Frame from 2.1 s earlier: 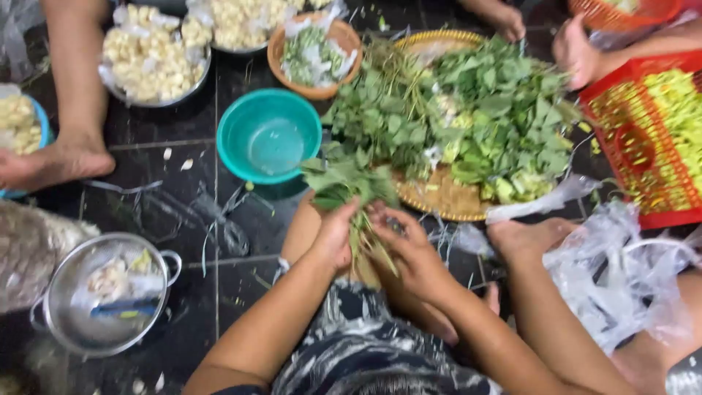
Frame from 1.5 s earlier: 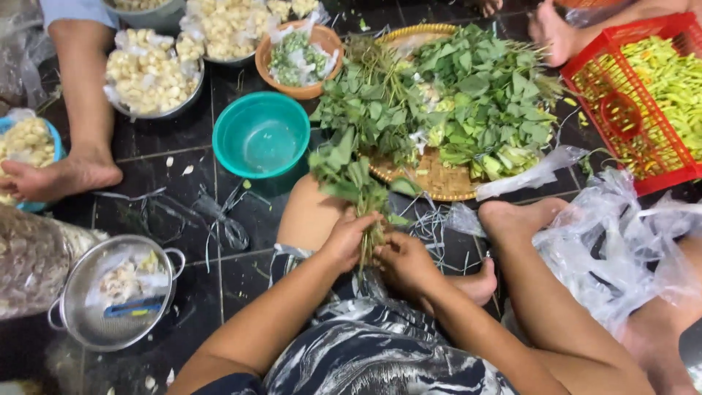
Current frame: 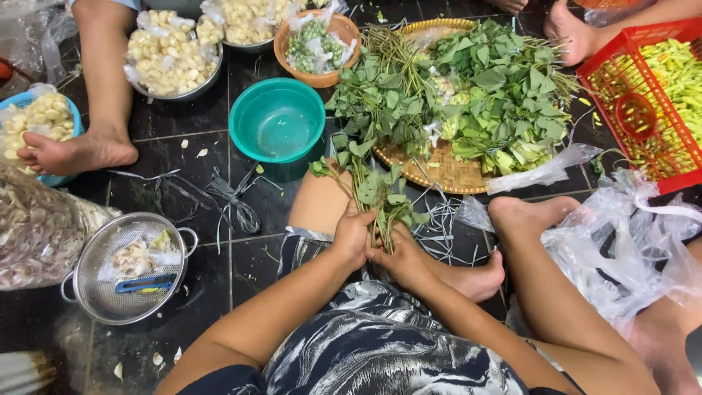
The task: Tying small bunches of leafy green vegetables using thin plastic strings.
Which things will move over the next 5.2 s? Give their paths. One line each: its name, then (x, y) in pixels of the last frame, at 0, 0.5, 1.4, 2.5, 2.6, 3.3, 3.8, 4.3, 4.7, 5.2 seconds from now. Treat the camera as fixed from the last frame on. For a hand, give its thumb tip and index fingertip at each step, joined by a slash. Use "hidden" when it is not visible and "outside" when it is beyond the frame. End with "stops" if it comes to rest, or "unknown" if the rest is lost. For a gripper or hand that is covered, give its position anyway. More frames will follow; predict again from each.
bunch of leafy greens: (373, 192) (369, 198) (446, 170) (484, 195) (559, 182) (523, 215) (522, 169) (333, 191) (331, 191) (323, 200)
thin plastic string: hidden hidden hidden hidden hidden hidden (372, 196) (367, 220) (356, 223) (345, 229)
left hand: (372, 209)/(368, 197) (373, 210)/(364, 191) (383, 214)/(383, 206) (461, 241)/(469, 229) (435, 204)/(436, 201) (400, 203)/(397, 208) (374, 202)/(369, 207) (337, 234)/(331, 233) (315, 241)/(316, 243) (316, 239)/(316, 240)
right hand: (358, 253)/(374, 245) (373, 242)/(374, 246) (418, 214)/(415, 221) (571, 202)/(506, 221) (527, 225)/(538, 235) (556, 249)/(550, 246) (523, 211)/(526, 196) (348, 238)/(347, 227) (341, 241)/(344, 233) (333, 254)/(340, 241)

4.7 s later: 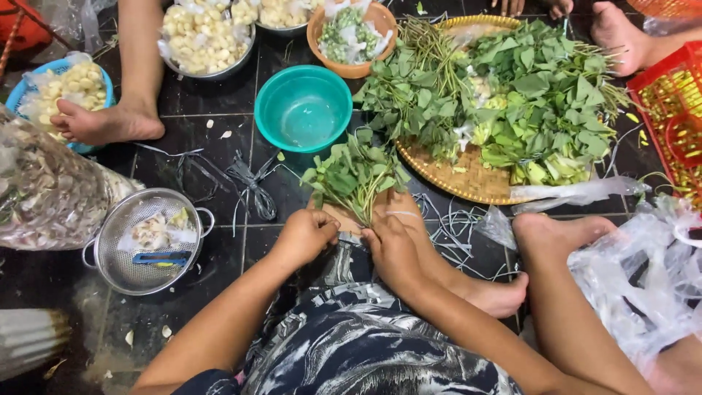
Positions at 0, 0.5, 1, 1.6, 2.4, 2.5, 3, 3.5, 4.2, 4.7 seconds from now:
bunch of leafy greens: (356, 181) (347, 190) (351, 194) stops
thin plastic string: (378, 216) (366, 221) (363, 227) (361, 228) (364, 222) (361, 217) (366, 223) (363, 225) (353, 222) (367, 233)
left hand: (336, 229)/(336, 232) (336, 228)/(337, 229) (355, 232)/(358, 229) (364, 236)/(362, 215) (362, 234)/(364, 230) (361, 229)/(363, 226) (364, 236)/(365, 230) (363, 231)/(362, 230) (357, 238)/(358, 235) (358, 227)/(357, 226)
right hand: (361, 233)/(366, 225) (351, 245)/(360, 233) (354, 251)/(360, 236) (373, 238)/(373, 239) (365, 229)/(367, 220) (367, 233)/(369, 226) (364, 238)/(367, 231) (368, 238)/(368, 237) (371, 242)/(378, 241) (380, 234)/(385, 233)

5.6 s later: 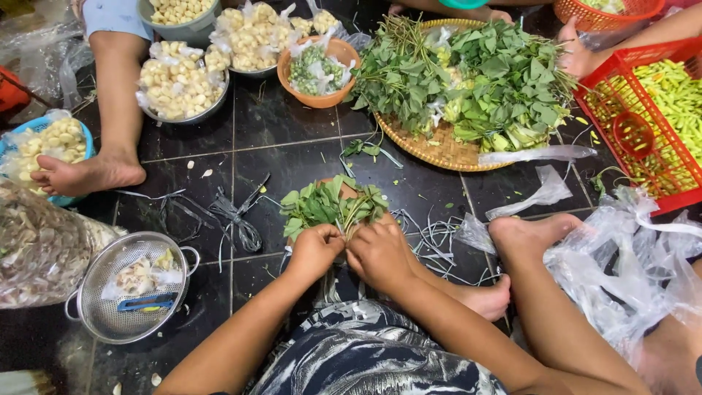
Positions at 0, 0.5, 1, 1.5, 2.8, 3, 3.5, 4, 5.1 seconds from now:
bunch of leafy greens: (336, 210) (335, 209) (336, 212) (337, 205) (348, 167) (347, 167) (346, 169) (342, 171) (402, 178)
thin plastic string: (347, 240) (349, 238) (350, 251) (349, 243) (336, 188) (334, 187) (334, 188) (331, 192) (369, 211)
left hand: (341, 245)/(341, 241) (343, 244)/(347, 240) (341, 248)/(340, 249) (340, 237)/(324, 248) (339, 186)/(340, 187) (337, 187)/(338, 188) (339, 187)/(337, 189) (334, 191)/(333, 193) (377, 224)/(377, 217)
right hand: (346, 249)/(351, 249) (350, 246)/(353, 244) (354, 255)/(349, 251) (367, 260)/(358, 248) (419, 260)/(414, 260) (421, 258)/(417, 258) (425, 256)/(420, 255) (420, 264)/(419, 265) (549, 194)/(537, 195)

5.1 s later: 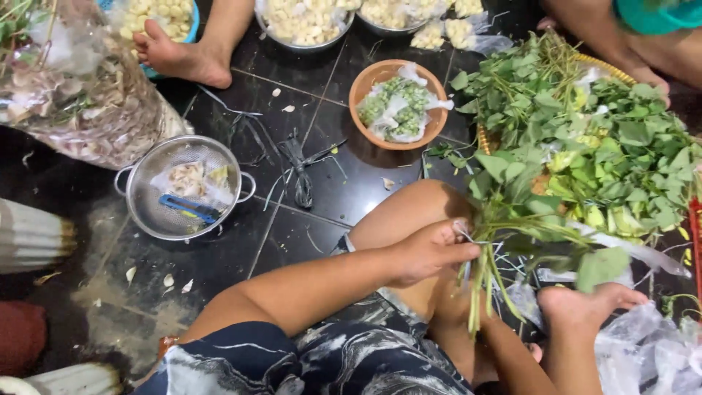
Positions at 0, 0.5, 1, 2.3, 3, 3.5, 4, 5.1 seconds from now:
bunch of leafy greens: (516, 217) (492, 199) (439, 101) (375, 96) (383, 94) stops
thin plastic string: (468, 235) (460, 228) (431, 152) (372, 130) (376, 119) stops
thin plastic string: hidden hidden hidden (500, 261) (507, 242) (419, 262) (430, 236) (430, 236)
left hand: (471, 252)/(474, 245) (465, 239)/(463, 233) (436, 148)/(428, 149) (397, 141)/(378, 112) (477, 233)/(473, 237) (378, 240)/(376, 223) (420, 230)/(418, 209) (418, 220)/(418, 207)
right hand: (641, 303)/(616, 292) (485, 273)/(486, 265) (483, 277)/(481, 300) (494, 266)/(499, 261) (512, 258)/(507, 254) (466, 279)/(461, 273) (483, 198)/(494, 188) (569, 137)/(578, 149)

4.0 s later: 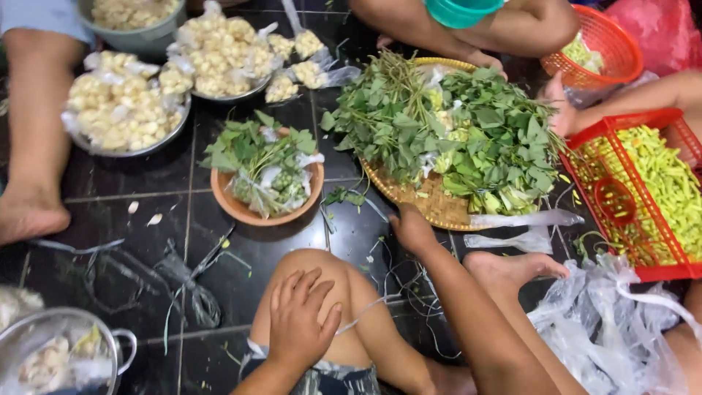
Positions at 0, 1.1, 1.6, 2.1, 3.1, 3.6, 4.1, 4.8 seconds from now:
bunch of leafy greens: hidden hidden (433, 141) (494, 144) (497, 231) (485, 238) (492, 224) (486, 221)
round woven bamboo tray: (448, 144) (454, 161) stops
left hand: (339, 307)/(329, 284) (333, 297)/(328, 281) (332, 296)/(329, 283) (331, 292)/(327, 279) (329, 293)/(326, 279) (328, 291)/(324, 276) (326, 293)/(322, 279) (322, 288)/(320, 277)
right hand: (394, 220)/(401, 205) (441, 144)/(454, 149) (436, 135)/(437, 135) (510, 120)/(518, 105) (477, 237)/(465, 226) (449, 266)/(444, 259) (458, 233)/(463, 226) (463, 239)/(465, 232)

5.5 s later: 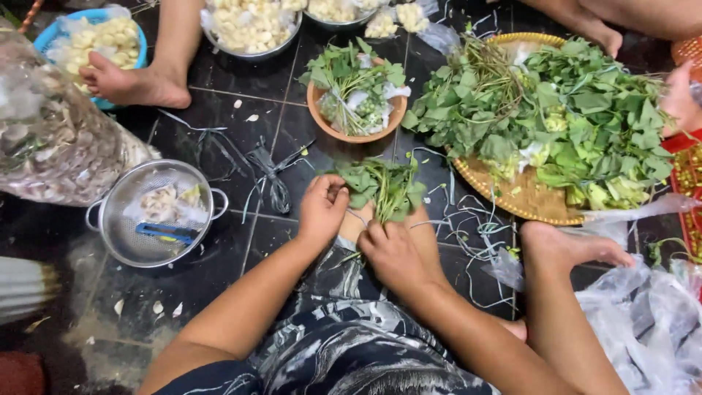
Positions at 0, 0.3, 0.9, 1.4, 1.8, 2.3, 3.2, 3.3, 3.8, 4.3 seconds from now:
bunch of leafy greens: (384, 192) (374, 190) (379, 191) (379, 185) (375, 178) (376, 180) (377, 182) (377, 182) (379, 189) (389, 185)
thin plastic string: (362, 219) (363, 219) (362, 226) (378, 225) (396, 216) (409, 219) (390, 215) (392, 215) (395, 203) (394, 208)
left hand: (346, 196)/(344, 189) (353, 207)/(343, 209) (349, 208)/(349, 211) (363, 214)/(362, 211) (400, 211)/(399, 209) (400, 227)/(399, 215) (390, 212)/(390, 210) (390, 214)/(391, 211) (393, 220)/(393, 219) (378, 203)/(378, 205)
right hand: (370, 243)/(363, 229) (373, 242)/(363, 227) (373, 244)/(367, 231) (372, 243)/(365, 230) (388, 247)/(379, 231) (420, 223)/(416, 222) (391, 227)/(390, 221) (392, 227)/(393, 222) (396, 225)/(399, 224) (405, 218)/(405, 218)

